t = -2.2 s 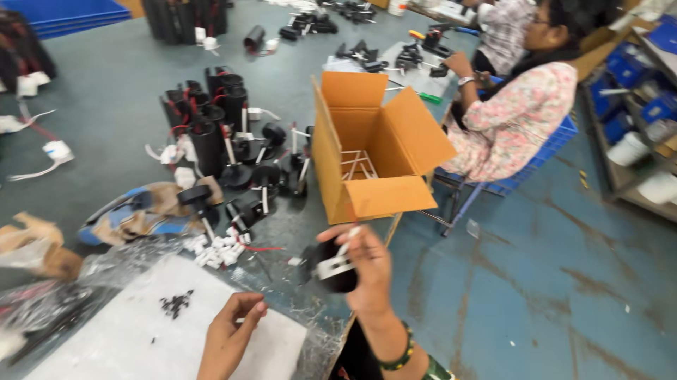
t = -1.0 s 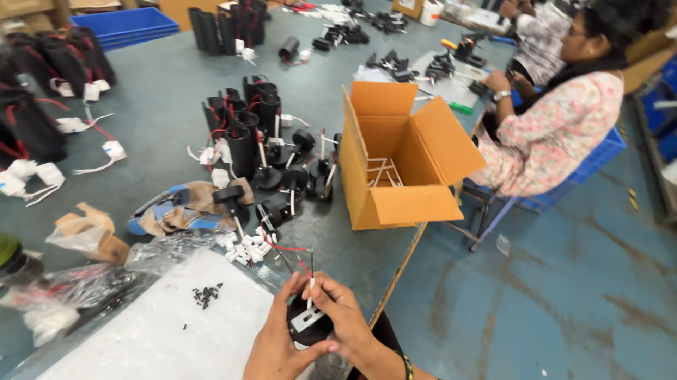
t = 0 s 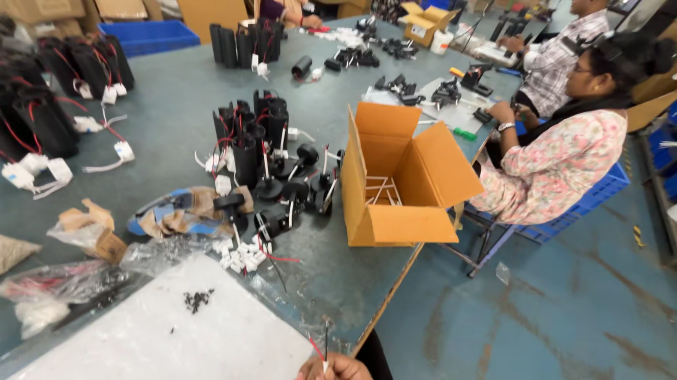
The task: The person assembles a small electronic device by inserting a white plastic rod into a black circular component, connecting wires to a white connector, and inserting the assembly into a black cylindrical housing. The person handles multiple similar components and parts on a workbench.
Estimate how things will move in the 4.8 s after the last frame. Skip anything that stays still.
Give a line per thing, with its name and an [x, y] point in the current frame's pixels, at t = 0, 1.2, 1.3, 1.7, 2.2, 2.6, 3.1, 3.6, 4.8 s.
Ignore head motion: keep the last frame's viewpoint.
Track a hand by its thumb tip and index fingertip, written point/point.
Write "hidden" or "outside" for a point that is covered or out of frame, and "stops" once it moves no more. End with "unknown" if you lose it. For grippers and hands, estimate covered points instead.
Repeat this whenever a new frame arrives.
black round base with bracket and sleeved wires: hidden outside outside [263, 344] [285, 316] [309, 286] [331, 277] [332, 270] [282, 247]
left hand: [343, 371]/[318, 333] [311, 369]/[285, 326] [306, 371]/[281, 326] [283, 363]/[271, 320] [248, 318]/[270, 295] [272, 341]/[266, 328] [291, 344]/[294, 351] [291, 337]/[294, 343] [230, 314]/[225, 312]
right hand: [320, 368]/[315, 378] [291, 365]/outside [284, 357]/outside [277, 301]/[266, 322] [298, 282]/[288, 296] [322, 260]/[313, 264] [339, 248]/[333, 252] [341, 242]/[332, 246] [243, 295]/[245, 289]

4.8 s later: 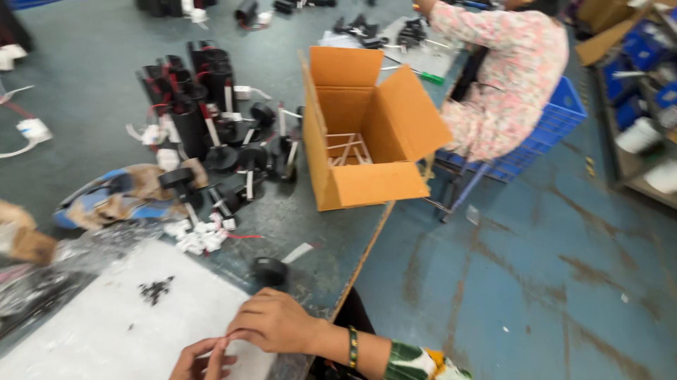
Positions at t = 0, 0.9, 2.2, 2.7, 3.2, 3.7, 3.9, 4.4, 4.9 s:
black round base with bracket and sleeved wires: [270, 274] [275, 263] [316, 238] [304, 207] [273, 179] [257, 165] [256, 160] [271, 141] [271, 141]
black cylindrical housing with wires: [191, 130] [191, 130] [191, 130] [191, 130] [201, 81] [163, 45] [153, 112] [115, 210] [90, 186]
white wired connector module: hidden hidden hidden hidden hidden hidden hidden [183, 173] [162, 165]
left hand: [221, 340]/[216, 338] [224, 320]/[224, 322] [243, 243]/[236, 241] [224, 95]/[197, 75] [211, 56]/[182, 40] [170, 20]/outside [165, 85]/[149, 52] [127, 182]/[131, 152] [110, 168]/[87, 136]
right hand: [234, 341]/[236, 333] [228, 310]/[229, 306] [282, 279]/[281, 272] [268, 237]/[266, 230] [233, 198]/[232, 195] [218, 183]/[217, 178] [220, 178]/[219, 174] [237, 158]/[234, 154] [229, 160]/[220, 147]

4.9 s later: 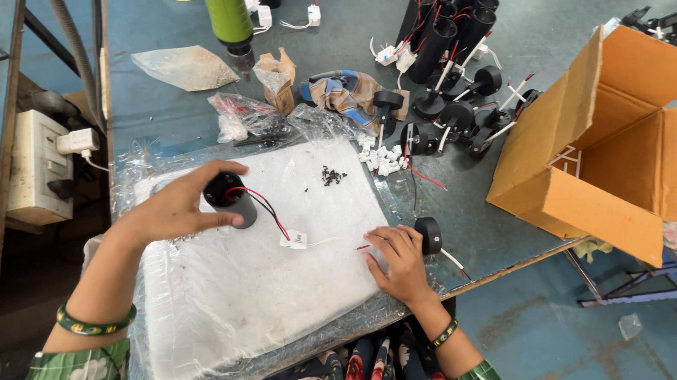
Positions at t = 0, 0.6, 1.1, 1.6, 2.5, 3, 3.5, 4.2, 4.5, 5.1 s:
black cylindrical housing with wires: [231, 199] [143, 197] stops
open brown cardboard box: [600, 153] [600, 153] [479, 169] [474, 171] [474, 168] [477, 165] [473, 163] [480, 168] [482, 170] [478, 166]
left hand: [242, 226]/[245, 171] [247, 296]/[254, 270] [403, 208]/[428, 191] [438, 169]/[438, 172] [435, 168]/[434, 169] [431, 184]/[439, 180] [435, 168]/[439, 166] [458, 190]/[465, 190] [462, 196]/[467, 194] [461, 180]/[460, 176]
right hand: [368, 255]/[367, 237] [448, 249]/[463, 231] [395, 233]/[404, 225] [385, 238]/[396, 222] [383, 230]/[399, 216] [388, 231]/[403, 218] [390, 232]/[404, 215] [394, 235]/[409, 220] stops

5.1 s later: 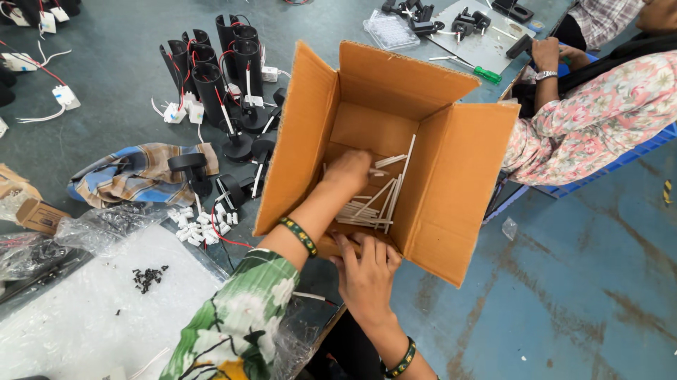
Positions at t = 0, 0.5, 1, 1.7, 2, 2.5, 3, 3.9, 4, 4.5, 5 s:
open brown cardboard box: [376, 160] [371, 172] [406, 138] [357, 177] [321, 224] [330, 226] [339, 229] [333, 235] [334, 237] [334, 236] [322, 229]
short white plastic rod: hidden hidden [343, 198] [139, 361] hidden hidden hidden hidden hidden hidden hidden
left hand: [368, 173]/[365, 169] [339, 190]/[340, 184] [329, 222]/[321, 202] [147, 360]/[151, 347] [151, 348]/[155, 338] [301, 261]/[318, 228] [315, 289]/[334, 275] [318, 276]/[323, 271] [322, 262]/[324, 260] [340, 283]/[357, 264] [326, 229]/[335, 224]
right hand: [335, 258]/[341, 234] [330, 266]/[334, 241] [368, 226]/[373, 198] [332, 239]/[338, 210] [298, 308]/[297, 281] [286, 332]/[288, 310] [286, 351]/[287, 323] [294, 356]/[294, 322] [294, 359]/[294, 323] [295, 360]/[297, 327] [292, 354]/[292, 324]

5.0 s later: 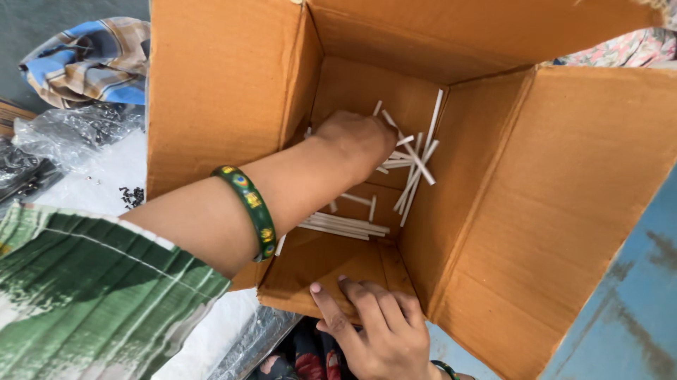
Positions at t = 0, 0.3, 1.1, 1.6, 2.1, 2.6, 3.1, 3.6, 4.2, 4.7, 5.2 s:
white wired connector module: hidden hidden hidden hidden hidden hidden [85, 328] [85, 328] [122, 327] [74, 347] [111, 320]
open brown cardboard box: [370, 158] [366, 166] [372, 190] [364, 204] [354, 211] [387, 170] [322, 212] stops
short white plastic rod: hidden hidden hidden hidden [367, 181] [206, 272] [198, 371] [206, 310] [207, 293] [215, 287] [217, 296]
left hand: [368, 151]/[380, 145] [360, 150]/[381, 129] [377, 242]/[378, 237] [388, 210]/[388, 199] [370, 178]/[376, 169] [177, 303]/[182, 276] [183, 379]/[187, 346] [69, 377]/[33, 371] [119, 337]/[123, 305] [99, 359]/[61, 355] [163, 329]/[155, 324]
right hand: [321, 315]/[322, 283] [315, 320]/[317, 284] [320, 334]/[324, 301] [312, 340]/[313, 302] [303, 343]/[304, 309] [357, 280]/[363, 242] [208, 370]/[186, 364] [214, 314]/[207, 305] [213, 296]/[209, 288] [219, 286]/[216, 282] [222, 298]/[221, 289]

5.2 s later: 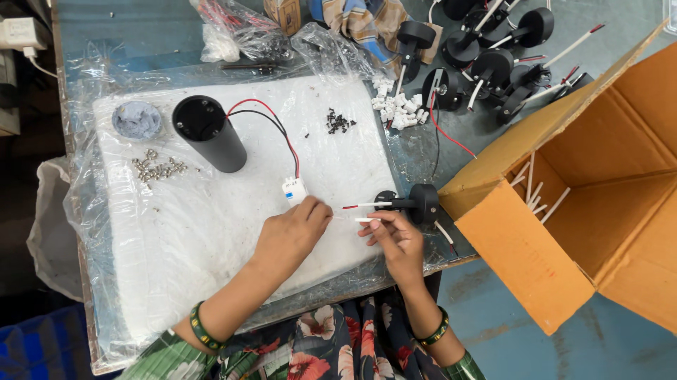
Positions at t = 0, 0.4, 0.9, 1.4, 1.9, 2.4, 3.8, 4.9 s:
white wired connector module: [294, 191] [303, 194] [305, 192] [307, 190] [305, 191] [308, 190] [313, 215] [278, 212]
short white plastic rod: [367, 220] [365, 222] [363, 223] [358, 227] [354, 226] [352, 224] [336, 230] hidden
left hand: [327, 220]/[322, 213] [337, 226]/[337, 220] [340, 228]/[340, 222] [339, 229]/[339, 223] [338, 227]/[335, 223] [342, 229]/[341, 221] [323, 229]/[319, 200] [312, 258]/[320, 239]
right hand: [374, 222]/[369, 216] [373, 223]/[368, 218] [372, 224]/[367, 219] [369, 228]/[364, 224] [367, 229]/[363, 223] [362, 226]/[358, 216] [346, 240]/[348, 230] [493, 357]/[519, 343]

